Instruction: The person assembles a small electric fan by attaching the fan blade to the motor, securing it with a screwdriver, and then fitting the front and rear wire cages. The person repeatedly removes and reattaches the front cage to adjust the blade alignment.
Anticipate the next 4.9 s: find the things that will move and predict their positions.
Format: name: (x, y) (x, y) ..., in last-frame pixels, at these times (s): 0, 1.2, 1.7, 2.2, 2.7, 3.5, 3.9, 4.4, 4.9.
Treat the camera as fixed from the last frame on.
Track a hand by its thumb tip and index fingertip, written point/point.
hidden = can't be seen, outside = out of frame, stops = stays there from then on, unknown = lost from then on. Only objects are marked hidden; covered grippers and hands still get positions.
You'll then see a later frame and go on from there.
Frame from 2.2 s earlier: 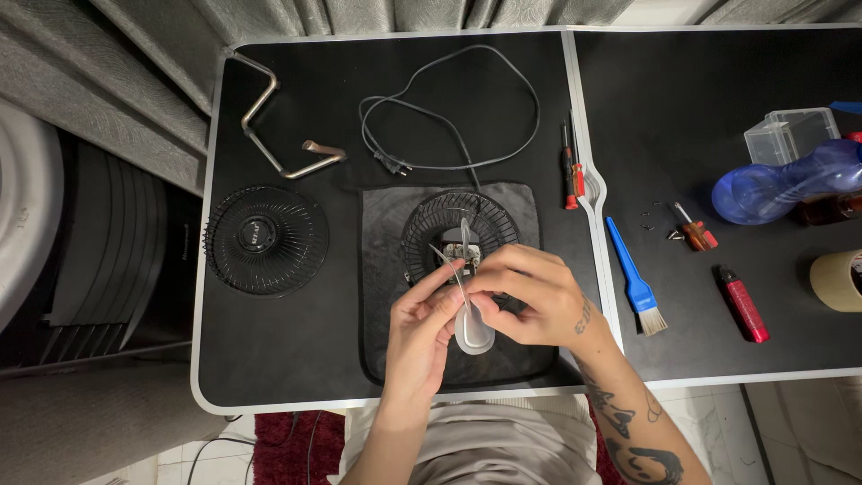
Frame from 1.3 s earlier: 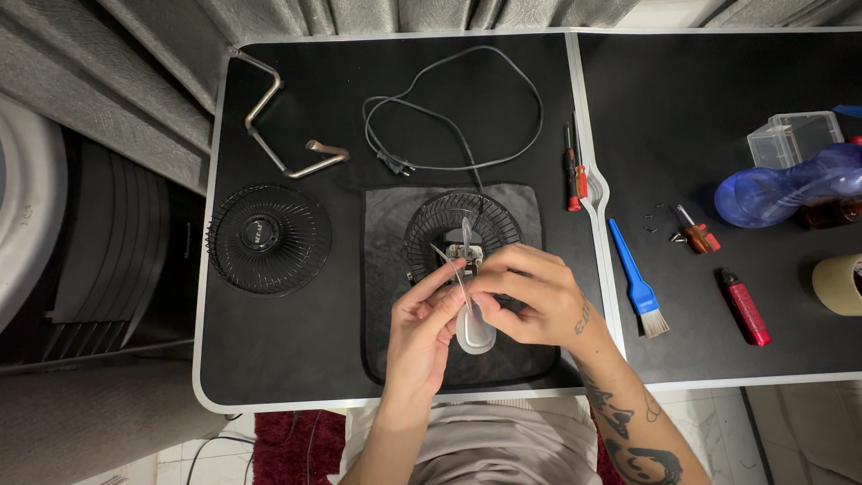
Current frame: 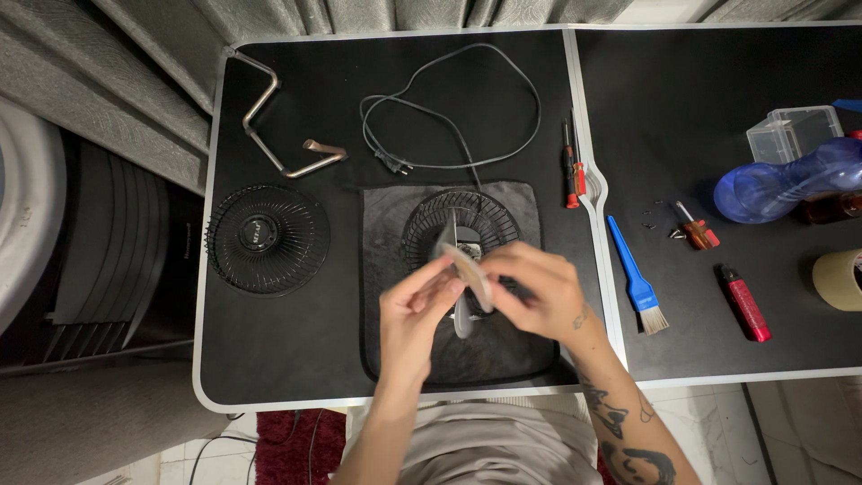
silver three-blade fan propeller: (459, 273) (474, 248) (472, 249) (471, 249) (468, 249) (452, 244) (444, 239) stops
left hand: (458, 287)/(450, 255) (463, 251)/(467, 224) (463, 254)/(464, 230) (462, 256)/(462, 233) (459, 259)/(453, 237) (433, 239)/(432, 222) (424, 231)/(424, 216) (429, 237)/(424, 222) (434, 248)/(439, 232)
right hand: (485, 282)/(484, 267) (505, 252)/(511, 227) (504, 253)/(508, 227) (501, 254)/(507, 225) (500, 250)/(502, 218) (491, 235)/(490, 213) (485, 225)/(485, 207) (479, 229)/(482, 209) (477, 229)/(475, 209)

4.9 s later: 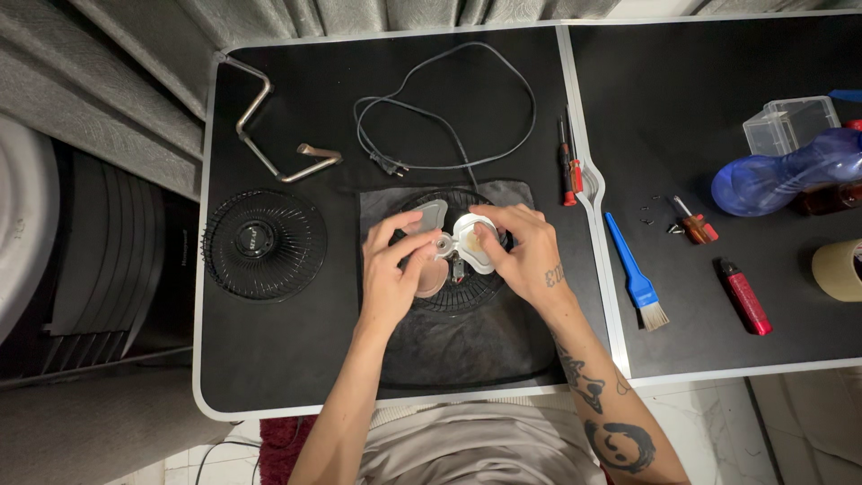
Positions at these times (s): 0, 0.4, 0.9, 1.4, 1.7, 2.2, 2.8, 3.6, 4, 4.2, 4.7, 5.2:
black and red precision screwdriver: (564, 164) (564, 164) (564, 164) (564, 164) (564, 164) (564, 164) (564, 164) (564, 164) (564, 164) (573, 150) (567, 160) (516, 291)
right hand: (476, 229)/(474, 209) (480, 220)/(484, 190) (480, 238)/(497, 196) (482, 238)/(492, 202) (483, 230)/(489, 198) (476, 240)/(492, 198) (488, 232)/(498, 196) (666, 236)/(679, 223) (579, 192)/(593, 186) (553, 181)/(578, 175) (570, 184)/(582, 170) (529, 320)/(526, 307)

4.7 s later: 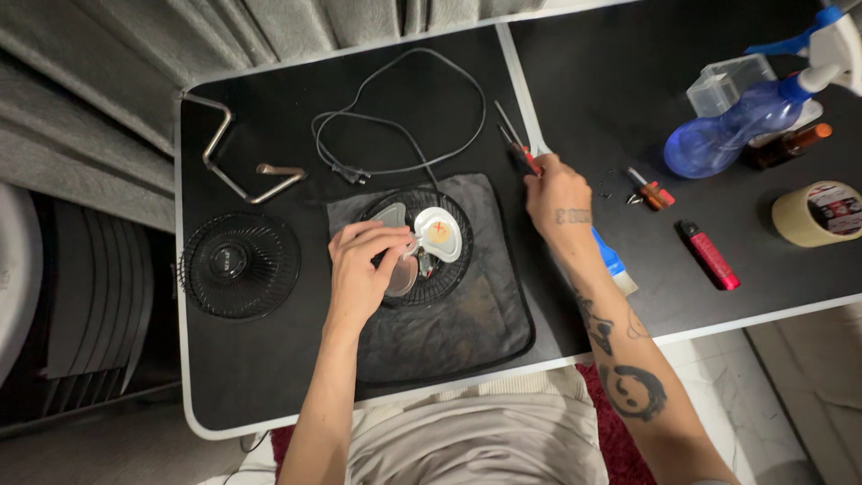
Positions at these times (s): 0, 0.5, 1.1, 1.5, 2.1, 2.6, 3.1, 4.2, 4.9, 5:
black and red precision screwdriver: (521, 155) (481, 284) (466, 300) (466, 295) (467, 294) (467, 288) (472, 289) stops
right hand: (530, 178)/(539, 163) (498, 311)/(496, 300) (475, 311)/(476, 302) (475, 309)/(475, 299) (476, 308)/(475, 298) (479, 304)/(480, 287) (480, 303)/(479, 288) (476, 300)/(486, 289) (478, 297)/(485, 287) (481, 289)/(487, 287)

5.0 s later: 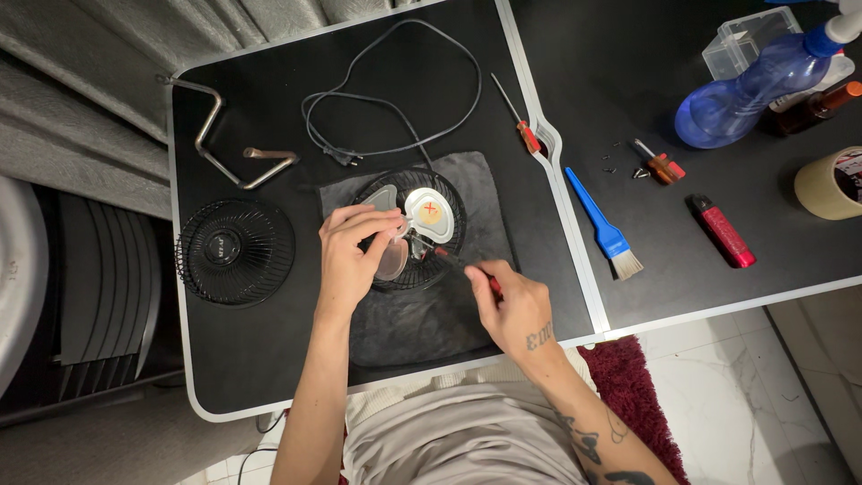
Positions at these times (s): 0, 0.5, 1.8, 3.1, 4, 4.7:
right hand: (472, 270)/(479, 268) (466, 273)/(479, 266) (459, 272)/(474, 273) (454, 275)/(477, 268) (455, 272)/(467, 266) (458, 268)/(469, 262)

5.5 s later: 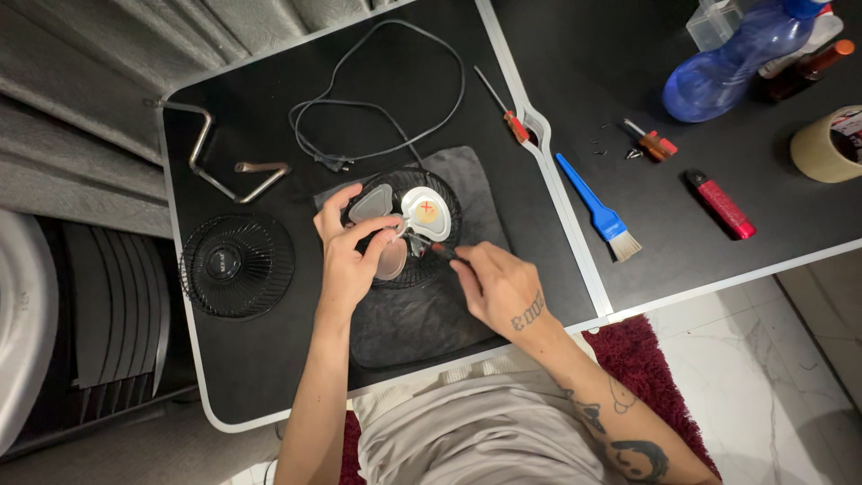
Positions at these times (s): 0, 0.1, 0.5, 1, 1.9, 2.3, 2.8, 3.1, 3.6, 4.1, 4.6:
silver three-blade fan propeller: (404, 224) (405, 223) (404, 223) (403, 224) (405, 225) (404, 224) (405, 225) (406, 225) (382, 234) stops
black and red precision screwdriver: (457, 259) (455, 259) (455, 265) (455, 261) (456, 258) (455, 259) (463, 261) (460, 266) (542, 199) (539, 199) (523, 203)
left hand: (394, 237)/(396, 223) (395, 235)/(396, 220) (391, 236)/(395, 221) (395, 235)/(398, 221) (396, 238)/(401, 225) (397, 235)/(402, 226) (398, 235)/(403, 225) (396, 236)/(404, 226) (364, 239)/(350, 213) (356, 256)/(343, 236) (368, 287)/(356, 269)
right hand: (458, 262)/(464, 254) (454, 264)/(461, 260) (449, 269)/(465, 259) (460, 272)/(465, 259) (457, 265)/(465, 260) (456, 265)/(464, 260) (458, 262)/(464, 264) (455, 270)/(465, 269) (547, 205)/(551, 195) (541, 209)/(546, 193) (518, 211)/(520, 196)

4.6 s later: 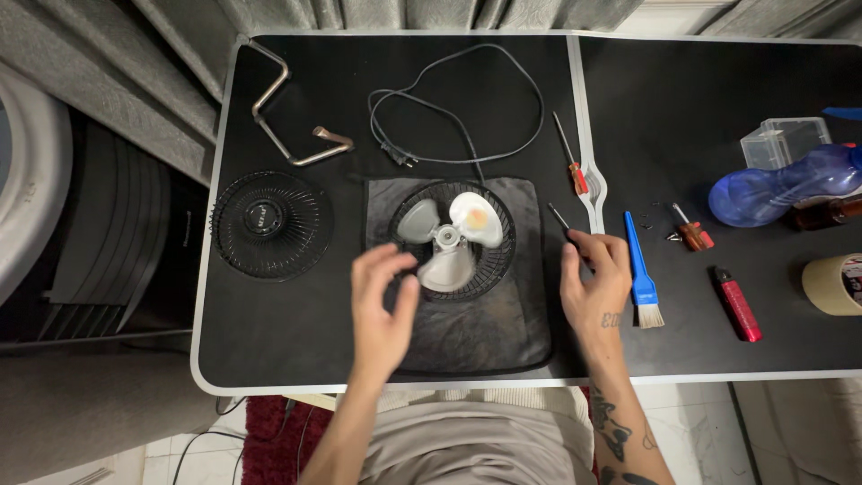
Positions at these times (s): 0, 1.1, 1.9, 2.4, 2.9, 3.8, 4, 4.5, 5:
silver three-blade fan propeller: (447, 237) (460, 250) (453, 236) (423, 237) stops
black rear fan cage with motor and cord: (453, 241) (456, 251) (454, 242) (434, 242) stops
black front wire cage with logo cap: (271, 225) (271, 225) (271, 225) (271, 225) (279, 231) (274, 239) (266, 241) (237, 234) (374, 252)
left hand: (418, 282)/(412, 262) (404, 273)/(395, 252) (397, 266)/(391, 241) (244, 259)/(233, 257) (282, 240)/(223, 227) (272, 264)/(224, 256) (270, 268)/(223, 260) (237, 275)/(168, 247) (328, 270)/(301, 207)
right hand: (569, 248)/(573, 235) (517, 242)/(514, 222) (517, 246)/(517, 228) (518, 246)/(517, 225) (515, 237)/(532, 207) (304, 239)/(317, 190) (297, 230)/(310, 187) (313, 256)/(331, 201) (444, 245)/(460, 187)

